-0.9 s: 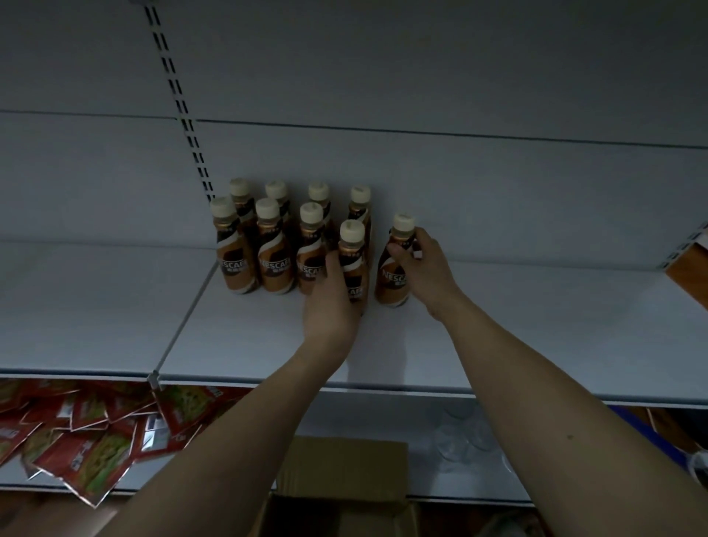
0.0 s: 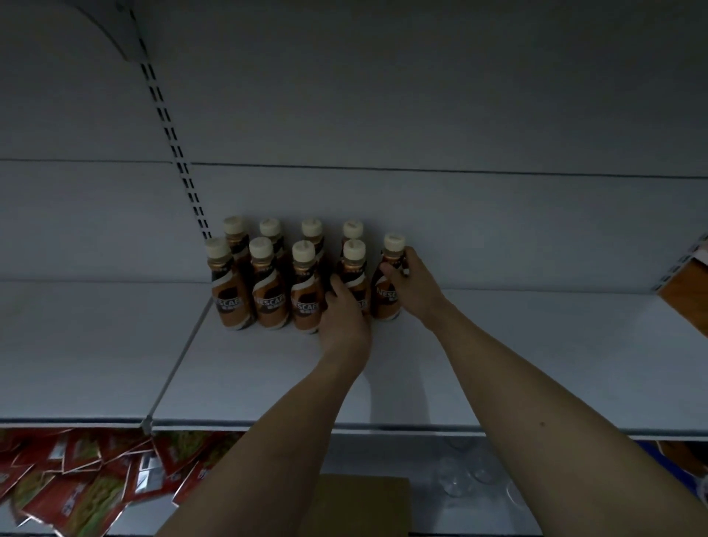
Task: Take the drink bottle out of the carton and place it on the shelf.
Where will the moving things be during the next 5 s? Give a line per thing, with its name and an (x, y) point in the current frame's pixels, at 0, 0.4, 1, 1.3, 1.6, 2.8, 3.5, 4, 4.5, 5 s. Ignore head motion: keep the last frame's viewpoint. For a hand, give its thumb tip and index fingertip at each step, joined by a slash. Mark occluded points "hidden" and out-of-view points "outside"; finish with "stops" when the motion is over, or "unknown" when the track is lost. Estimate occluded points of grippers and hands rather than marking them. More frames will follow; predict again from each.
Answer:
brown Nescafe coffee bottle with cream cap: (388, 280) (380, 277) (380, 277) (380, 277) (380, 277) (380, 277) (380, 277) (380, 277) (387, 279) (370, 271)
brown Nescafe coffee bottle with cream cap: (355, 285) (341, 288) stops
left hand: (361, 309)/(328, 273) (330, 279)/(321, 280) (248, 293)/(221, 244) (253, 292)/(225, 241) (254, 257)/(213, 214) (320, 263)/(313, 227) (351, 258)/(350, 220) (343, 252)/(343, 231) (339, 290)/(350, 233) (338, 283)/(349, 230)
right hand: (384, 266)/(388, 259) (391, 214)/(405, 200) (248, 269)/(247, 243) (256, 261)/(255, 244) (252, 219)/(264, 213) (332, 201)/(332, 194) (353, 228)/(345, 222) (342, 229)/(345, 219) (382, 287)/(398, 265) (366, 283)/(375, 270)

